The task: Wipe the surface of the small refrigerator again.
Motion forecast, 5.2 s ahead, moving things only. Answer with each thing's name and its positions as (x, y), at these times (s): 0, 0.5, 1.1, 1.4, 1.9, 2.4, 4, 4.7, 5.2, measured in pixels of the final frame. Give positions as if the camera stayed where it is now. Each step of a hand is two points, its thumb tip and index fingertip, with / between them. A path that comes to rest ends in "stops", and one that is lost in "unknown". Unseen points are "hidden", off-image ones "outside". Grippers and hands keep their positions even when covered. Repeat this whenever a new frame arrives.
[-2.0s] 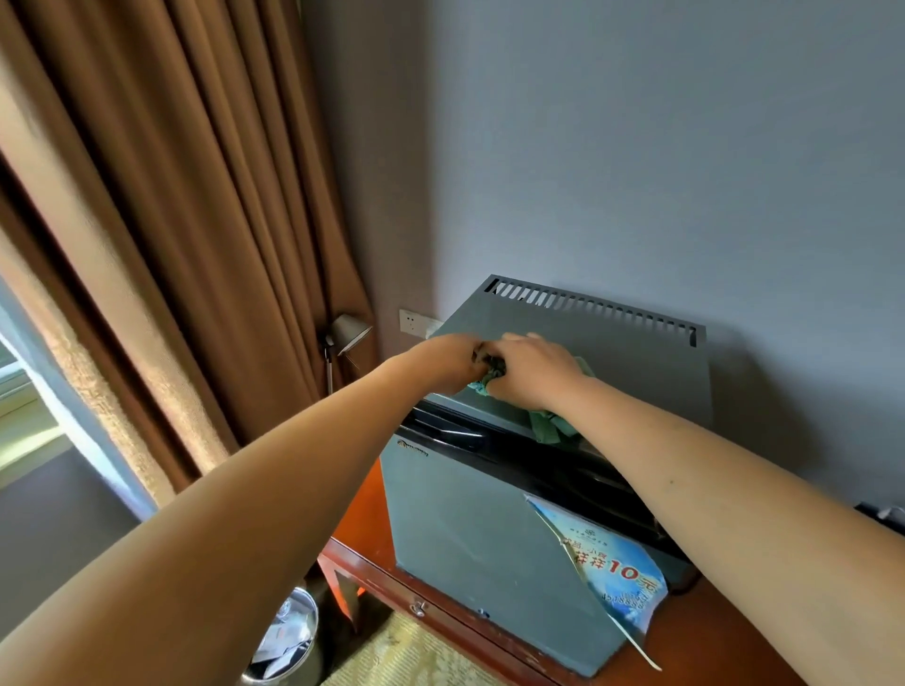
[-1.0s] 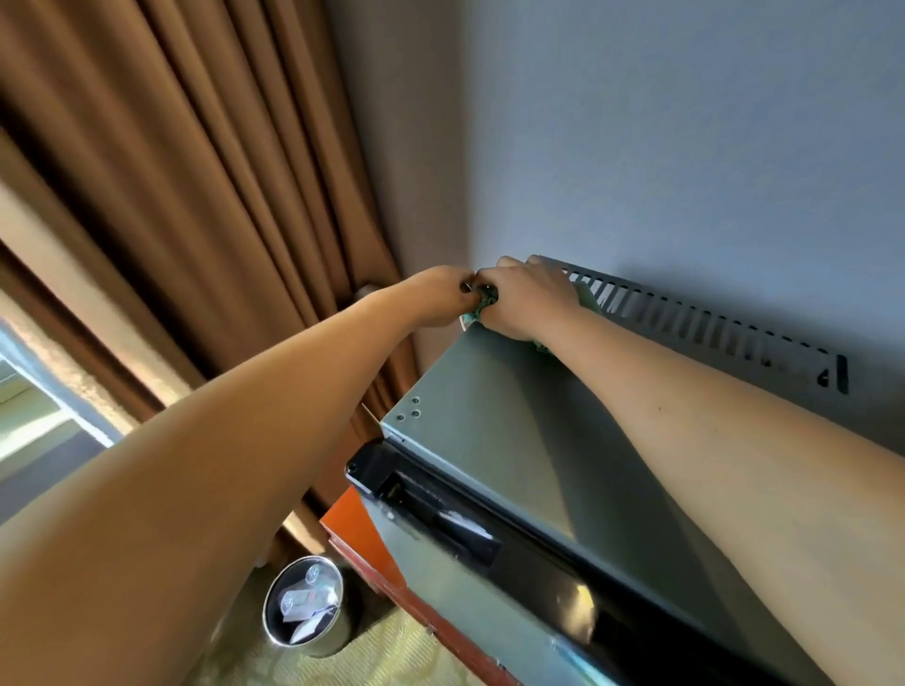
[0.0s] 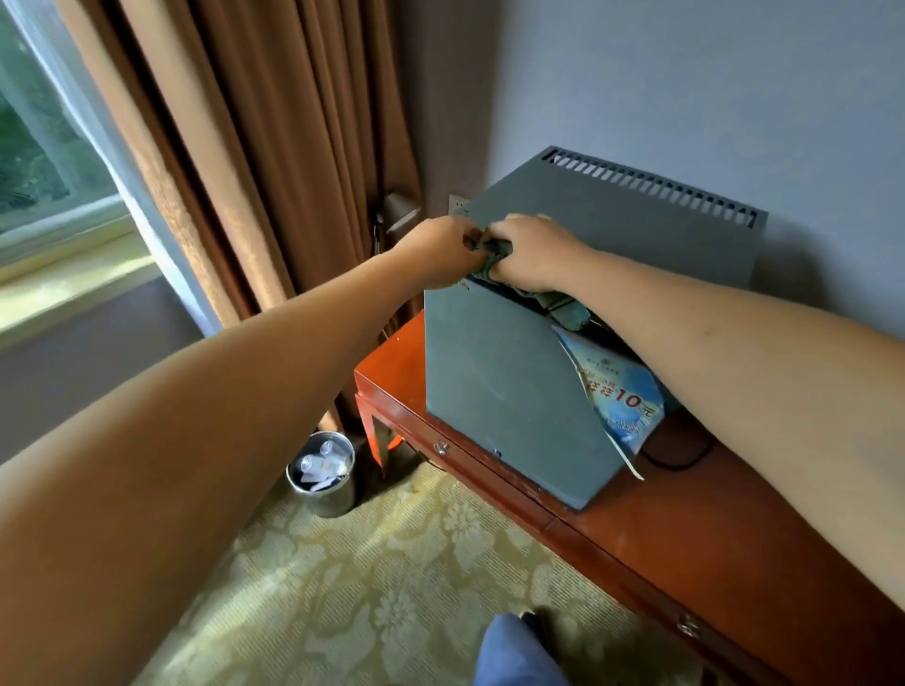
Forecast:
green cleaning rag: (530, 280) (545, 302) (527, 365) (578, 439) (540, 388) (506, 326) (459, 286) (453, 279) (527, 432)
left hand: (488, 249)/(476, 255) (503, 368)/(487, 358) (510, 434)/(503, 419) (569, 499)/(567, 496) (521, 452)/(511, 433) (475, 388)/(471, 373) (440, 330)/(437, 324) (434, 328)/(433, 323) (512, 467)/(509, 457)
right hand: (496, 267)/(487, 254) (519, 361)/(478, 346) (515, 429)/(490, 408) (581, 495)/(550, 478) (532, 449)/(504, 431) (498, 387)/(464, 371) (444, 346)/(423, 331) (432, 332)/(410, 325) (521, 477)/(504, 469)

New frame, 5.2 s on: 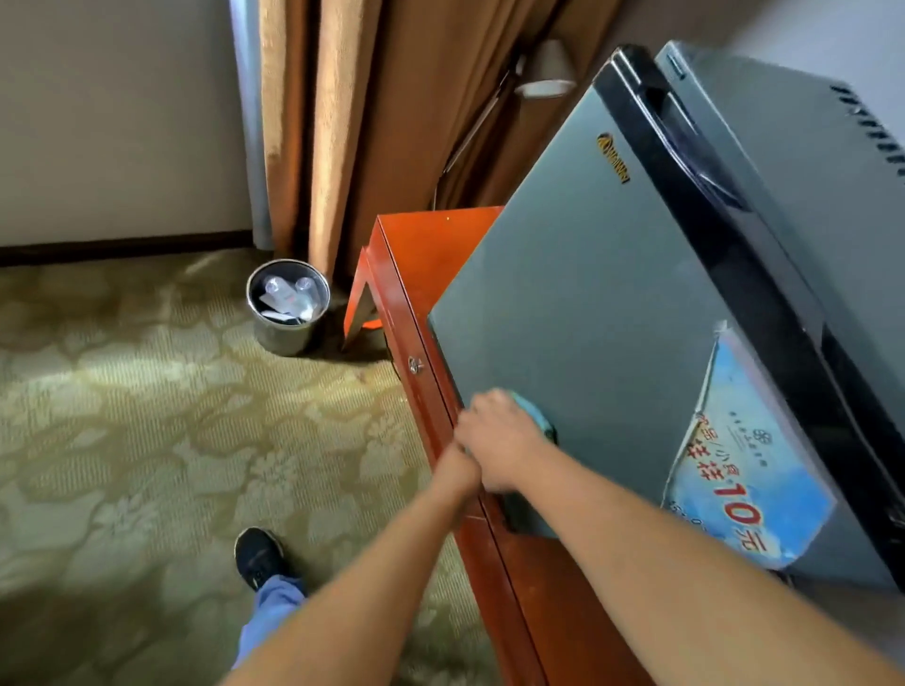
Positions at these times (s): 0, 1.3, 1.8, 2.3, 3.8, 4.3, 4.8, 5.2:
green cleaning rag: (526, 419) (484, 307) (468, 301) (515, 218) (528, 435) (584, 499) (585, 514) (510, 667)
left hand: (481, 444)/(485, 430) (441, 333)/(444, 335) (416, 322)/(409, 319) (436, 225)/(441, 229) unknown
right hand: (485, 464)/(472, 441) (444, 350)/(423, 329) (428, 329)/(405, 307) (455, 225)/(439, 208) (503, 477)/(488, 456) (569, 560)/(554, 532) (565, 586)/(544, 559) outside/(530, 653)

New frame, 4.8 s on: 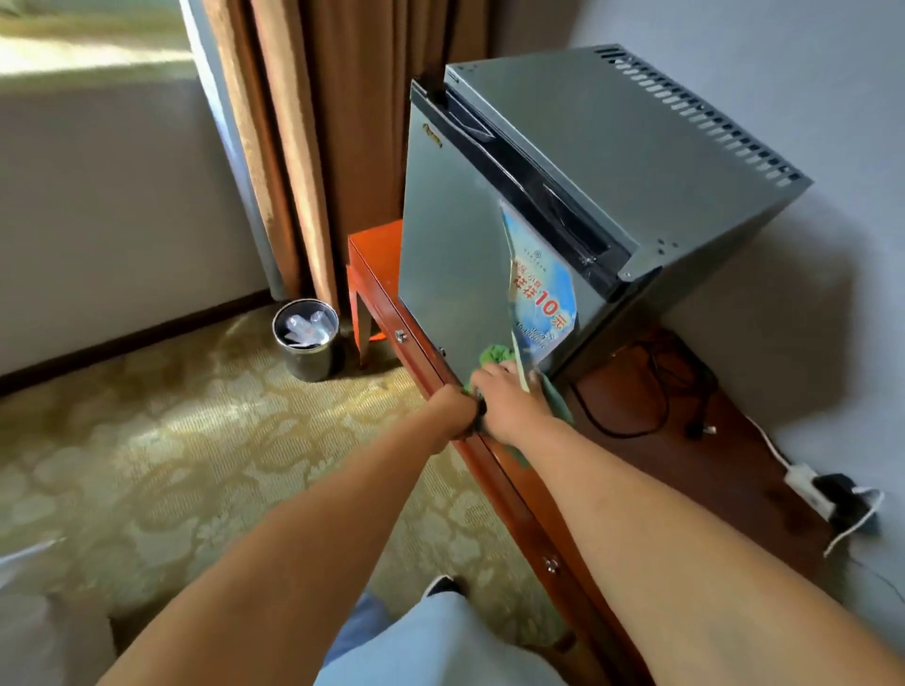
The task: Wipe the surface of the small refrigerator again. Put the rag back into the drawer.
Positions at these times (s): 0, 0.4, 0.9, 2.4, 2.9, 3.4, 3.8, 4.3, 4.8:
green cleaning rag: (523, 385) (496, 491) (518, 591) (475, 649) outside (489, 621) (517, 563) stops
red-brown wooden drawer: (552, 560) (552, 560) (552, 560) (543, 567) (531, 581) (525, 608) (525, 608) (518, 606) (550, 579)
left hand: (470, 405)/(475, 409) (448, 444)/(455, 452) (494, 532)/(499, 540) (542, 567)/(540, 564) (502, 606)/(494, 605) (492, 559)/(488, 559) (455, 584)/(451, 592) (445, 600)/(441, 589) (494, 556)/(499, 550)
right hand: (490, 407)/(472, 392) (488, 464)/(472, 448) (528, 587)/(536, 570) (543, 616)/(562, 576) (510, 650)/(520, 616) (519, 640)/(513, 591) (498, 666)/(488, 665) outside/(482, 682) (540, 644)/(551, 617)

